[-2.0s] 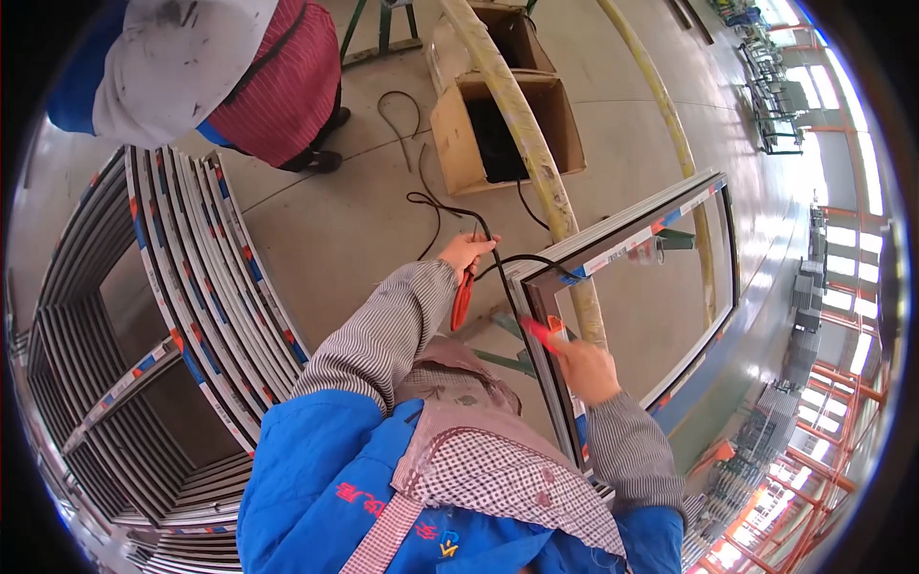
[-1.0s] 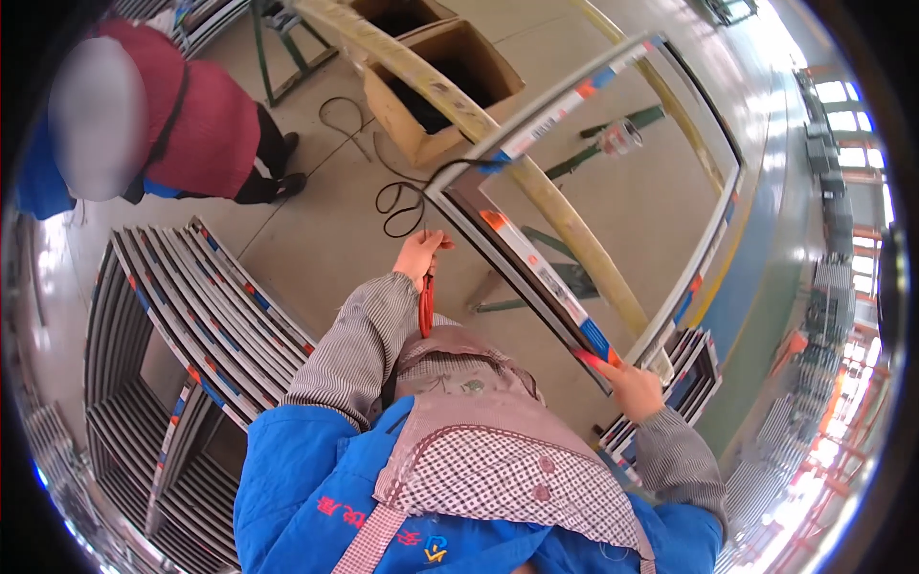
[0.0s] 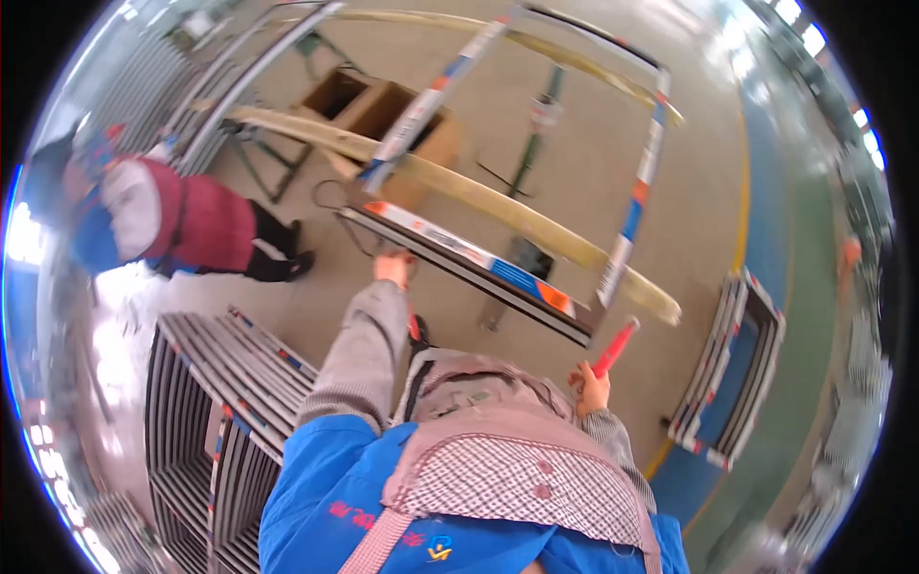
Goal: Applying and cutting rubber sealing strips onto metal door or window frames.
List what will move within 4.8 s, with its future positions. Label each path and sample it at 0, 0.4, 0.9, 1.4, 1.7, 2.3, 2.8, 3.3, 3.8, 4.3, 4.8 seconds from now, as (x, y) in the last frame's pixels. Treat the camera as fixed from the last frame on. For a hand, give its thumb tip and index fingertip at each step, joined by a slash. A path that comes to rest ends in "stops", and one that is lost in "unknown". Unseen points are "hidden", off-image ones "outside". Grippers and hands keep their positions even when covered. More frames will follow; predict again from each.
red seam roller tool: (615, 349) (606, 351) (584, 348) (582, 343) (604, 351) (595, 355) (607, 329) (478, 233) (452, 231) (444, 231) (444, 231)
red-handled scissors: (412, 321) hidden hidden hidden hidden hidden (277, 109) (343, 263) (354, 241) (357, 248) (363, 241)
black rubber sealing strip: (368, 251) (344, 229) (385, 193) (398, 195) (412, 200) (432, 229) (264, 69) (373, 220) (396, 212) (400, 200) (392, 214)
metal window frame with printed tape: (524, 165) (524, 165) (524, 165) (524, 145) (539, 146) (544, 150) (550, 135) stops
left hand: (411, 250)/(415, 253) (341, 214)/(341, 220) (379, 200)/(377, 197) (390, 211)/(389, 209) (401, 217)/(402, 216) (422, 231)/(426, 229) (244, 89)/(241, 87) (350, 208)/(357, 209) (393, 194)/(400, 196) (382, 199)/(390, 203) (373, 198)/(380, 199)
right hand: (587, 367)/(592, 368) (577, 339)/(575, 342) (569, 329)/(559, 326) (570, 320)/(558, 317) (586, 328)/(578, 328) (577, 334)/(569, 331) (583, 331)/(580, 333) (485, 263)/(495, 256) (457, 254)/(472, 240) (345, 252)/(354, 243) (346, 255)/(354, 250)

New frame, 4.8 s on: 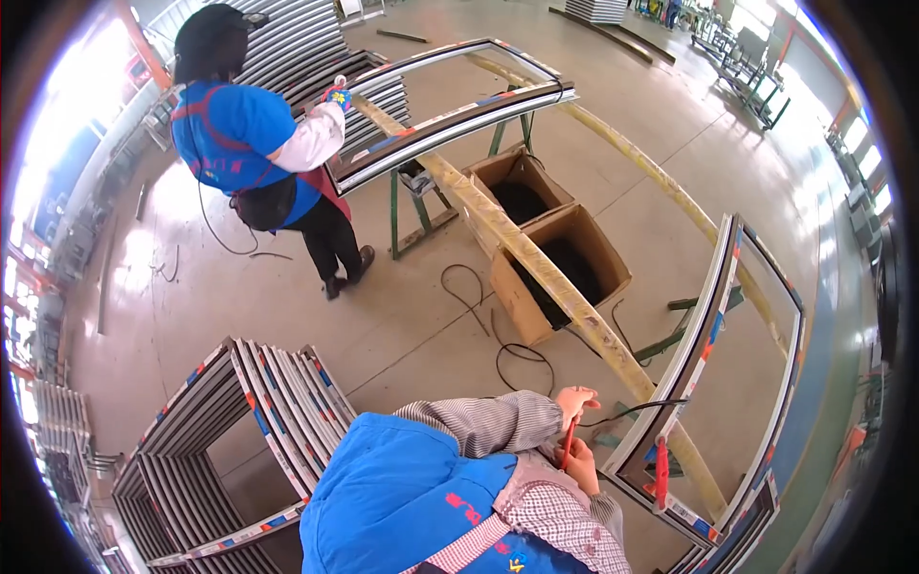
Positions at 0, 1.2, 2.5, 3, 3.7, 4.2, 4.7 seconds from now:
red-handled scissors: (570, 436) (576, 425) (579, 464) (569, 468) (574, 481) (546, 511) (537, 499)
black rubber sealing strip: (603, 419) (609, 415) (601, 428) (574, 432) (582, 423) (686, 298) (589, 271)
left hand: (590, 393)/(593, 395) (603, 385)/(608, 387) (592, 414)/(593, 419) (559, 421)/(561, 424) (581, 417)/(580, 413) (711, 272)/(703, 279) (630, 234)/(631, 232)
right hand: (557, 450)/(559, 443) (561, 437)/(567, 432) (566, 466)/(577, 466) (557, 469)/(563, 470) (564, 482)/(577, 479) (541, 506)/(548, 509) (529, 487)/(531, 493)

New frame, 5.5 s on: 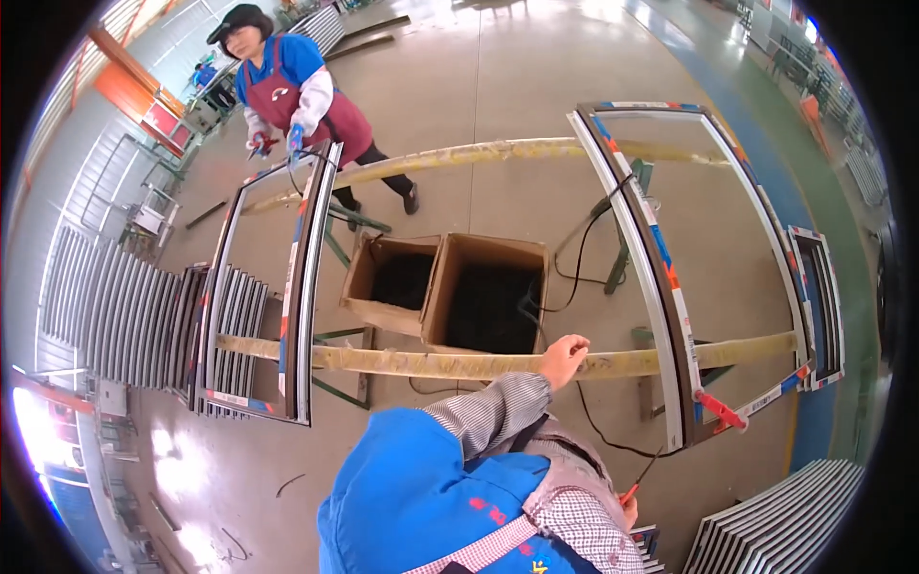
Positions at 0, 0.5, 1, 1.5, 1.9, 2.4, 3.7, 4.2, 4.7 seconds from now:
red-handled scissors: (633, 489) (621, 499) (627, 504) (639, 473) (643, 466) (642, 479) (648, 497) (627, 484) (631, 488)
black rubber sealing strip: (577, 380) (584, 392) (633, 416) (641, 428) (638, 430) (640, 435) (642, 439) (640, 430) (647, 430)
left hand: (583, 349)/(584, 344) (595, 373)/(597, 368) (637, 437)/(636, 436) (648, 454)/(645, 461) (648, 459)/(647, 462) (648, 456)/(649, 459) (656, 451)/(661, 450) (647, 436)/(650, 434) (664, 442)/(662, 442)
right hand: (614, 495)/(617, 496) (609, 501)/(612, 500) (636, 501)/(613, 501) (653, 474)/(629, 472) (657, 469)/(636, 461) (653, 475)/(631, 482) (643, 495)/(647, 504) (675, 442)/(666, 452) (677, 437)/(669, 448)

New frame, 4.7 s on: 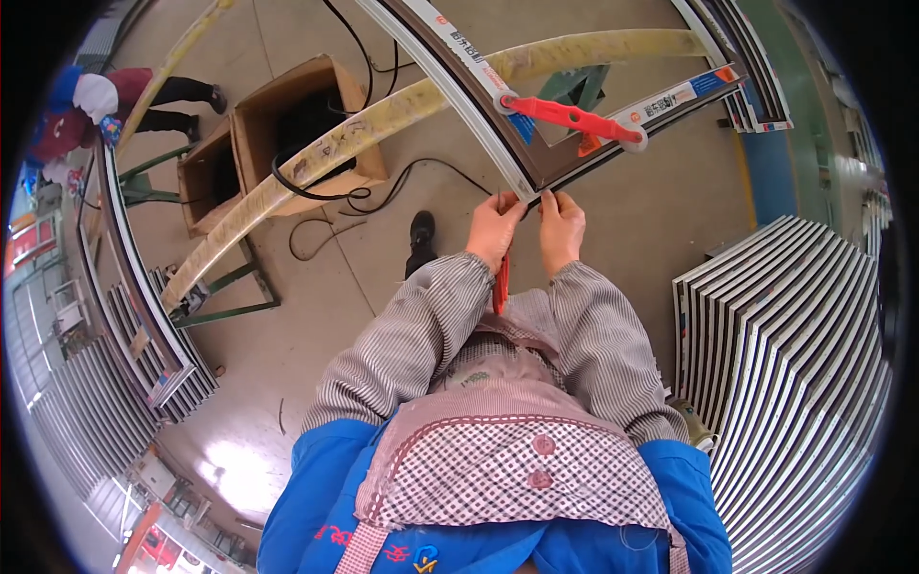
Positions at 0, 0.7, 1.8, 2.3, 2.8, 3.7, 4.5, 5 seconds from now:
red seam roller tool: (570, 119) (570, 119) (570, 119) (570, 119) (551, 125) (481, 123) (403, 31) (395, 26)
red-handled scissors: (501, 280) hidden (436, 191) (489, 286) (385, 237) (378, 86) (292, 167) (221, 337)
black rubber sealing strip: (490, 194) (478, 192) (460, 157) (500, 170) (406, 197) (346, 35) (290, 119) (255, 215)
left hand: (525, 203)/(523, 203) (497, 211)/(490, 217) (505, 179)/(501, 167) (521, 194)/(515, 200) (332, 213)/(349, 210) (334, 38)/(337, 37) (235, 151)/(250, 139) (175, 356)/(177, 349)
right hand: (547, 192)/(543, 210) (535, 201)/(529, 216) (518, 192)/(522, 206) (540, 202)/(534, 220) (614, 164)/(587, 111) (528, 155)/(508, 127) (433, 36)/(421, 30) (428, 28)/(415, 21)

